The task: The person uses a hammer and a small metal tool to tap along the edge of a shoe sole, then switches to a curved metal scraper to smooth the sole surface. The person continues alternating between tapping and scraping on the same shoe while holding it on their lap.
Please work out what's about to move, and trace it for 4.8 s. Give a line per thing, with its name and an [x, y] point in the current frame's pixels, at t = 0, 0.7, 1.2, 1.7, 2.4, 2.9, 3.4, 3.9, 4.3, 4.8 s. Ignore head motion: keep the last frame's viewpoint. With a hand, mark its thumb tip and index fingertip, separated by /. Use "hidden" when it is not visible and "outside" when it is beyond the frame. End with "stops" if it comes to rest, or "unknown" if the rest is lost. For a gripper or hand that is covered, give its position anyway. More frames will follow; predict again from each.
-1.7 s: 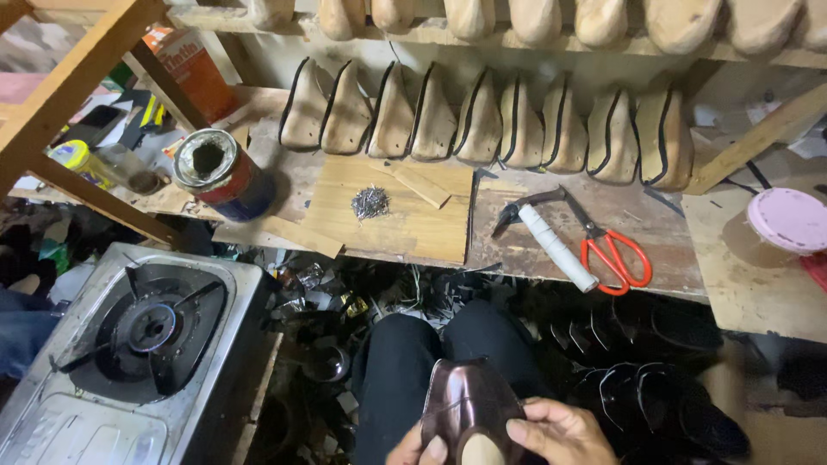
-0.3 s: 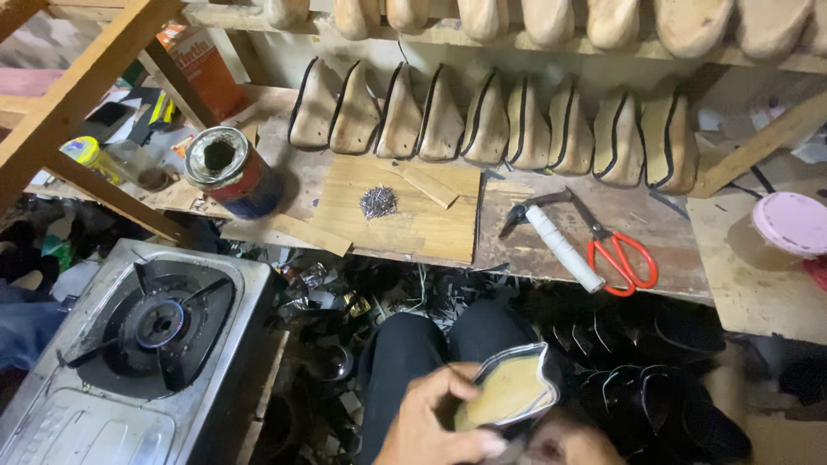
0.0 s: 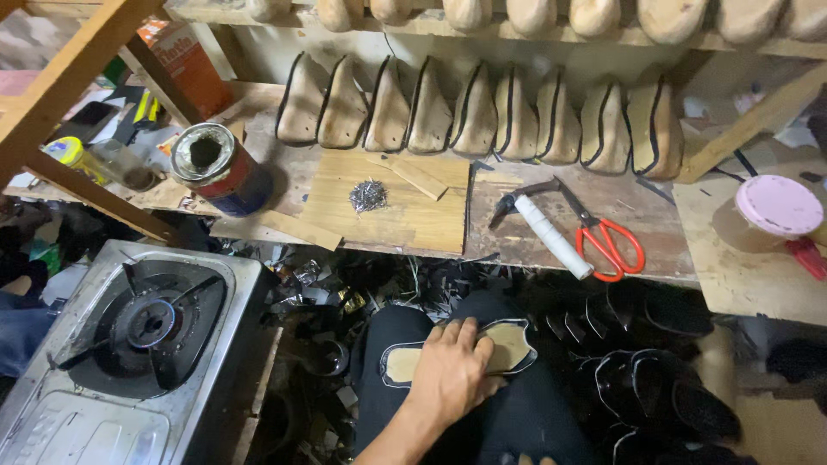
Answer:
dark brown shoe on a wooden last: [457, 357] [459, 385] [444, 350] [472, 356] [486, 310] [473, 330] [484, 289] [453, 355] [450, 411] [439, 373]
metal pincers with white-wrapped handles: hidden [540, 380] [512, 342] [540, 354] [585, 303] [541, 351] [562, 348] [459, 413] outside [441, 421]
left hand: [500, 386]/[483, 344] [496, 397]/[484, 373] [481, 356]/[468, 334] [515, 374]/[510, 346] [521, 326]/[510, 302] [515, 350]/[500, 322] [479, 289]/[461, 271] [421, 392]/[413, 367] outside/[423, 448] [401, 410]/[400, 387]
right hand: [510, 462]/[511, 446] [542, 379]/[533, 380] [500, 344]/[502, 327] [538, 362]/[548, 362] [563, 302]/[555, 301] [532, 349]/[532, 357] [558, 349]/[538, 340] [461, 422]/[451, 414] outside/[463, 452] [436, 421]/[439, 406]

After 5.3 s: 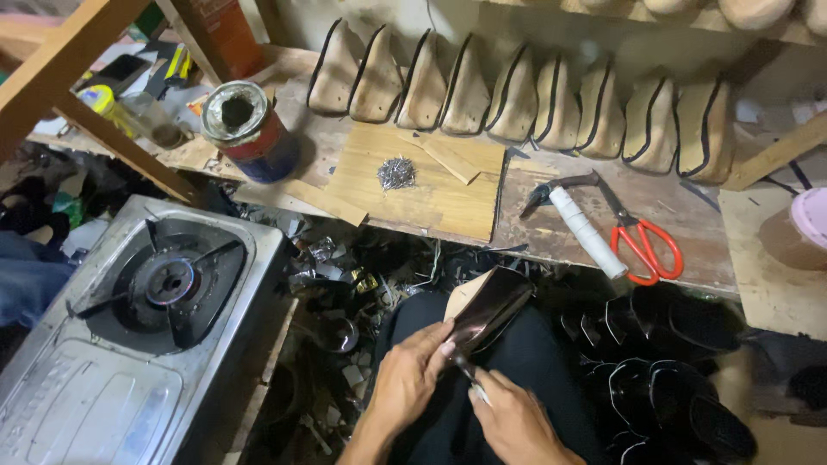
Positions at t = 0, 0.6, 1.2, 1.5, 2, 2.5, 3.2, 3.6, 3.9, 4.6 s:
dark brown shoe on a wooden last: [476, 322] [479, 332] [474, 323] [471, 319] [469, 310] [463, 329] [477, 326] [468, 338] [447, 346] [534, 379]
metal pincers with white-wrapped handles: [476, 385] [498, 386] [487, 367] [485, 363] [487, 356] [563, 318] [561, 393] [577, 369] [536, 372] [563, 360]
left hand: [449, 345]/[449, 321] [450, 367]/[451, 336] [446, 338]/[445, 324] [450, 332]/[443, 323] [435, 338]/[433, 308] [421, 350]/[421, 323] [425, 312]/[440, 294] [399, 312]/[404, 277] [434, 318]/[436, 292] [543, 373]/[528, 326]
right hand: [476, 395]/[474, 380] [498, 394]/[485, 362] [491, 375]/[501, 379] [487, 370]/[495, 370] [476, 360]/[478, 353] [551, 321]/[544, 321] [522, 380]/[555, 363] [531, 376]/[537, 348] [517, 377]/[514, 357] [588, 377]/[549, 345]

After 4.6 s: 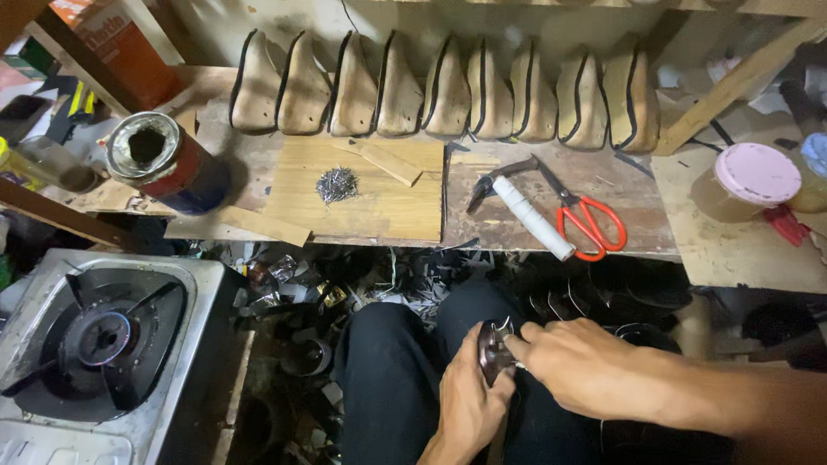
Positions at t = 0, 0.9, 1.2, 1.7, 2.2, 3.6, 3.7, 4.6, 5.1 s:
dark brown shoe on a wooden last: [498, 377] [499, 403] [486, 411] [476, 411] [477, 397] [483, 415] [478, 418] [456, 434] [446, 417]
metal pincers with white-wrapped handles: [523, 353] [540, 376] [526, 373] [516, 376] [516, 379] [525, 395] [520, 399] [502, 411] [484, 400]
left hand: [506, 370]/[486, 323] [500, 378]/[485, 340] [486, 380]/[480, 338] [476, 374]/[466, 339] [469, 359]/[466, 334] [479, 376]/[476, 350] [468, 373]/[471, 346] [452, 404]/[447, 363] [427, 363]/[446, 350]
right hand: [550, 366]/[508, 339] [554, 391]/[541, 376] [559, 385]/[515, 345] [535, 393]/[500, 353] [520, 393]/[495, 347] [533, 417]/[513, 380] [528, 415]/[511, 371] [491, 422]/[502, 419] [471, 405]/[487, 404]

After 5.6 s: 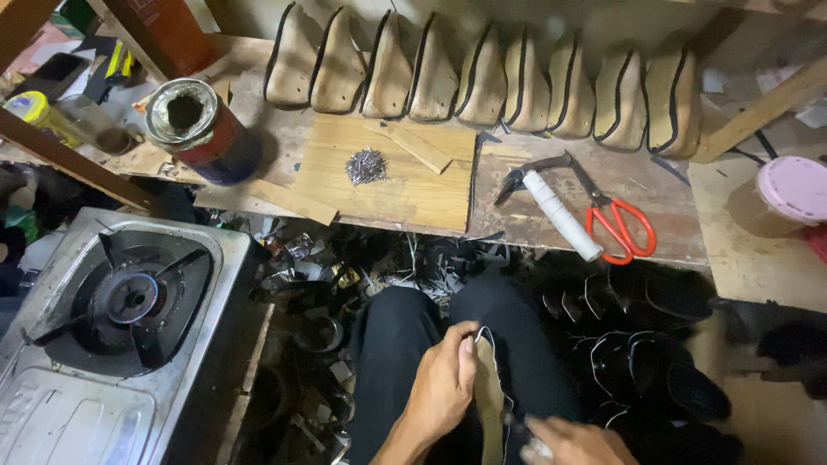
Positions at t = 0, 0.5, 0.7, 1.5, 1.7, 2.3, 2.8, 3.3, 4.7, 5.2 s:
dark brown shoe on a wooden last: [488, 398] [495, 408] [483, 383] [475, 379] [474, 383] [481, 393] [476, 380] [496, 413] [505, 401] [556, 427]
metal pincers with white-wrapped handles: [535, 444] hidden hidden hidden hidden hidden hidden hidden [570, 411] [629, 435]
hammer with white-wrapped handle: [553, 212] [560, 211] [663, 222] [527, 343] [531, 369] [589, 402] [515, 358] [573, 213] [585, 227] [585, 227]
left hand: [469, 341]/[474, 327] [471, 346]/[477, 332] [439, 313]/[476, 310] [422, 310]/[467, 309] [420, 310]/[469, 310] [418, 315]/[475, 313] [418, 308]/[471, 305] [488, 354]/[480, 348] [512, 389]/[503, 356] [560, 419]/[548, 381]
right hand: [528, 445]/[526, 407] [554, 220]/[562, 189] [615, 262]/[621, 236] [530, 390]/[532, 361] [515, 384]/[519, 367] [528, 409]/[525, 364] [513, 386]/[521, 357] [569, 235]/[580, 200] [571, 443]/[554, 441] [644, 459]/[633, 458]

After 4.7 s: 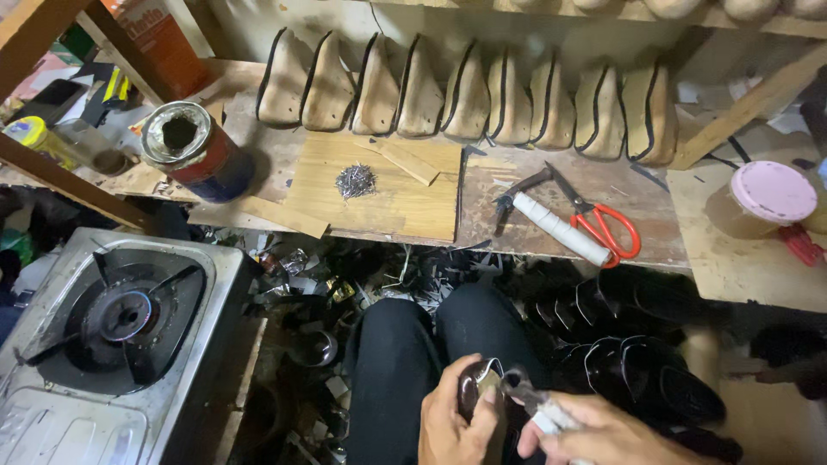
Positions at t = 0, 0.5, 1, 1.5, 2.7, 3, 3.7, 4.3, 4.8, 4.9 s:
dark brown shoe on a wooden last: [482, 404] [531, 429] [507, 426] [465, 379] [466, 416] [446, 404] [452, 421] [451, 409] [440, 397] [442, 398]
metal pincers with white-wrapped handles: [545, 412] [599, 433] [558, 429] [507, 364] [517, 422] [497, 398] [499, 448] [499, 410] [478, 417] [485, 416]
left hand: [489, 392]/[479, 360] [536, 421]/[523, 383] [515, 419]/[500, 383] [438, 377]/[441, 324] [467, 428]/[451, 375] [438, 407]/[439, 358] [432, 422]/[436, 375] [448, 417]/[438, 364] [423, 396]/[433, 359] [425, 400]/[431, 361]
right hand: [545, 444]/[531, 444] [613, 456]/[603, 456] [553, 438]/[533, 409] [522, 381]/[488, 342] [558, 445]/[491, 391] [507, 412]/[473, 367] [513, 453]/[482, 456] [507, 419]/[456, 378] [485, 423]/[454, 368] [488, 431]/[455, 372]

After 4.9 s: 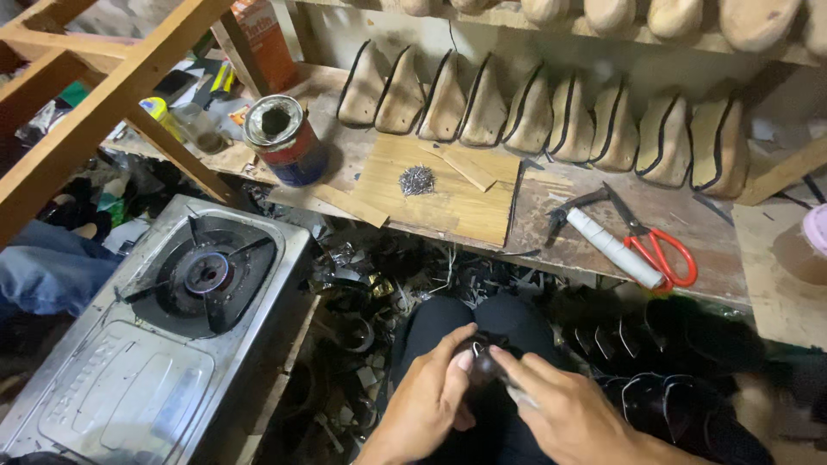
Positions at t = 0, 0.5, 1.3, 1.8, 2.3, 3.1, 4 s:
dark brown shoe on a wooden last: [481, 362] [485, 375] [470, 376] [487, 402] [476, 386] [465, 391] [463, 367]
metal pincers with white-wrapped handles: [516, 390] [521, 388] [491, 402] [520, 425] [498, 421] [489, 390] [502, 388]
left hand: [467, 358]/[473, 331] [475, 388]/[476, 343] [447, 370]/[457, 344] [473, 411]/[467, 365] [453, 387]/[456, 353] [450, 391]/[452, 359] [440, 369]/[438, 329]
right hand: [517, 405]/[492, 348] [541, 406]/[501, 350] [495, 410]/[482, 355] [540, 457]/[495, 394] [497, 428]/[486, 373] [473, 399]/[472, 354] [497, 404]/[488, 408]

